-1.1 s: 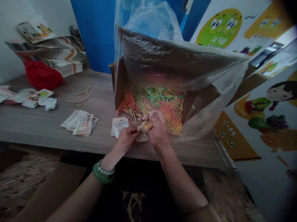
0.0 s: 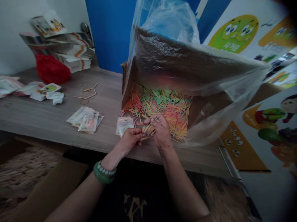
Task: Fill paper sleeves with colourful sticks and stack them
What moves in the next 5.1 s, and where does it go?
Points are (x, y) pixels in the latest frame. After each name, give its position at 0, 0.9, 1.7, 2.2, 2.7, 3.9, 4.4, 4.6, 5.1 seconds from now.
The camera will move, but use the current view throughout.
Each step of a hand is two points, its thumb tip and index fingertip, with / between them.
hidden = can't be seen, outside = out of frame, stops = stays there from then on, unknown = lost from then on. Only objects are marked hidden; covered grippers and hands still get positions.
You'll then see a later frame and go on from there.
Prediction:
small printed paper sleeve: (142, 138) (152, 117) (96, 122) (95, 125) stops
small printed paper sleeve: (125, 126) (125, 126) (125, 126) (126, 127) (131, 129) (138, 133) (144, 129) (146, 130) (135, 132)
left hand: (147, 135)/(144, 138) (155, 114)/(156, 113) (98, 115)/(101, 117) (120, 121)/(117, 128) (134, 125)/(133, 123) (143, 132)/(141, 129) (145, 132)/(151, 128) (146, 131)/(149, 134) (138, 130)/(140, 131)
right hand: (151, 119)/(152, 119) (157, 116)/(157, 117) (128, 132)/(127, 133) (130, 129)/(133, 125) (135, 128)/(131, 130) (153, 123)/(151, 124) (149, 118)/(148, 119) (159, 114)/(159, 117) (150, 122)/(150, 120)

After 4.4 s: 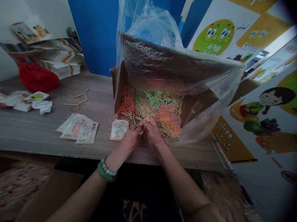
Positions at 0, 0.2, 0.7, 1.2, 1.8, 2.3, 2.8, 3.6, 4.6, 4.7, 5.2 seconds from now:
small printed paper sleeve: (139, 131) (140, 132) (129, 136) (126, 142) (126, 144) (130, 144) (128, 141) (125, 135) (85, 131) stops
small printed paper sleeve: (119, 129) (119, 129) (119, 129) (119, 129) (119, 129) (119, 129) (119, 129) (119, 129) (119, 129) (119, 128) (127, 134)
bunch of colourful sticks: (145, 122) (148, 123) (145, 126) (144, 128) (138, 126) (134, 130) (136, 131) hidden hidden hidden hidden
left hand: (140, 134)/(146, 130) (141, 134)/(144, 136) (133, 133)/(135, 133) (133, 135)/(127, 141) (133, 137)/(123, 143) (135, 140)/(131, 142) unknown
right hand: (143, 120)/(142, 122) (152, 116)/(152, 118) (145, 123)/(144, 122) (146, 121)/(145, 123) (141, 118)/(140, 120) (136, 121)/(135, 124) (142, 119)/(141, 122) (132, 130)/(129, 127) (129, 131)/(125, 130) (128, 131)/(125, 131) (167, 131)/(167, 127)

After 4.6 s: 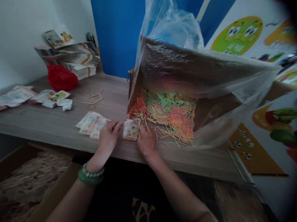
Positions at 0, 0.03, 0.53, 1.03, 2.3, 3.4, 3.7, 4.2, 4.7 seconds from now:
small printed paper sleeve: (131, 129) (132, 128) (141, 134) (148, 141) (161, 131) (149, 139) (143, 140) (147, 137) (151, 139)
bunch of colourful sticks: hidden hidden hidden hidden hidden (152, 130) (154, 129) (161, 130) (157, 133)
left hand: (121, 122)/(121, 124) (126, 124)/(126, 126) (141, 127)/(139, 125) (148, 137)/(146, 136) (155, 128)/(157, 130) (148, 133)/(146, 132) (148, 135)/(146, 137) (149, 138)/(143, 143) (153, 139)/(148, 142)
right hand: (140, 131)/(136, 131) (140, 131)/(136, 131) (179, 134)/(179, 130) (177, 131)/(174, 129) unknown

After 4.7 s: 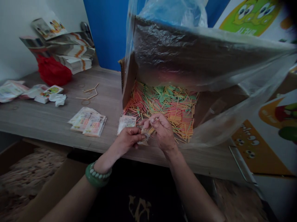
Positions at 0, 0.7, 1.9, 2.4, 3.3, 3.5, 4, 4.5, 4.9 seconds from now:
small printed paper sleeve: (143, 137) (144, 125) (93, 125) stops
small printed paper sleeve: (127, 124) (127, 124) (127, 124) (128, 128) (125, 127) (130, 127) (137, 123) (132, 134) (137, 134)
bunch of colourful sticks: hidden hidden hidden hidden (152, 120) (146, 123) (146, 124) (147, 125) (139, 123)
left hand: (147, 137)/(142, 140) (147, 121)/(150, 121) (119, 121)/(118, 128) (132, 122)/(130, 124) (127, 123)/(127, 121) (131, 124)/(133, 122) (140, 121)/(142, 120) (136, 129)/(133, 133) (137, 133)/(130, 138)
right hand: (152, 119)/(149, 124) (151, 124)/(152, 127) (133, 129)/(128, 130) (162, 118)/(159, 115) (153, 116)/(152, 117) (144, 122)/(144, 124) (144, 123)/(144, 122) (149, 119)/(149, 120) (144, 113)/(143, 116)

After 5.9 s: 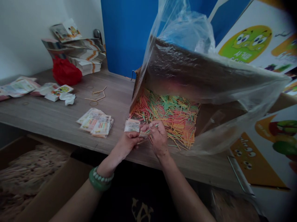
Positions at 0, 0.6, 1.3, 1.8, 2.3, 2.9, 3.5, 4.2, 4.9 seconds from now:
small printed paper sleeve: (141, 137) (137, 136) (108, 124) stops
small printed paper sleeve: (132, 126) (132, 126) (132, 126) (132, 126) (134, 129) (154, 143) (157, 141) (151, 147) (156, 148)
left hand: (145, 139)/(144, 141) (142, 131)/(144, 130) (118, 122)/(120, 125) (108, 116)/(103, 109) (132, 129)/(130, 127) (148, 147)/(152, 149) (151, 143)/(155, 144) (146, 149)/(148, 151) (150, 149)/(151, 151)
right hand: (151, 124)/(149, 127) (143, 133)/(140, 124) (133, 139)/(128, 139) (134, 132)/(136, 128) (139, 128)/(137, 127) (163, 134)/(165, 129) (156, 129)/(156, 130) (156, 131)/(153, 129) (168, 120)/(168, 119)

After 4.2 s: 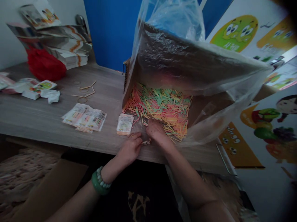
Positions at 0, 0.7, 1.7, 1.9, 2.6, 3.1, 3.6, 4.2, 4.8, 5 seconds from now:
small printed paper sleeve: (145, 141) (150, 142) (167, 136) (152, 130) (145, 138) (143, 136) (137, 134) (144, 136) (140, 142) (137, 136)
bunch of colourful sticks: hidden (162, 123) (152, 124) (150, 124) (148, 126) (149, 125) (150, 124) (149, 123) (141, 127) hidden
left hand: (141, 144)/(143, 146) (144, 143)/(146, 146) (155, 135)/(156, 137) (142, 126)/(142, 127) (143, 132)/(143, 132) (141, 132)/(140, 132) (139, 132)/(135, 136) (143, 136)/(137, 141) (144, 134)/(144, 136) (139, 130)/(142, 128)
right hand: (150, 126)/(148, 123) (162, 114)/(161, 113) unknown

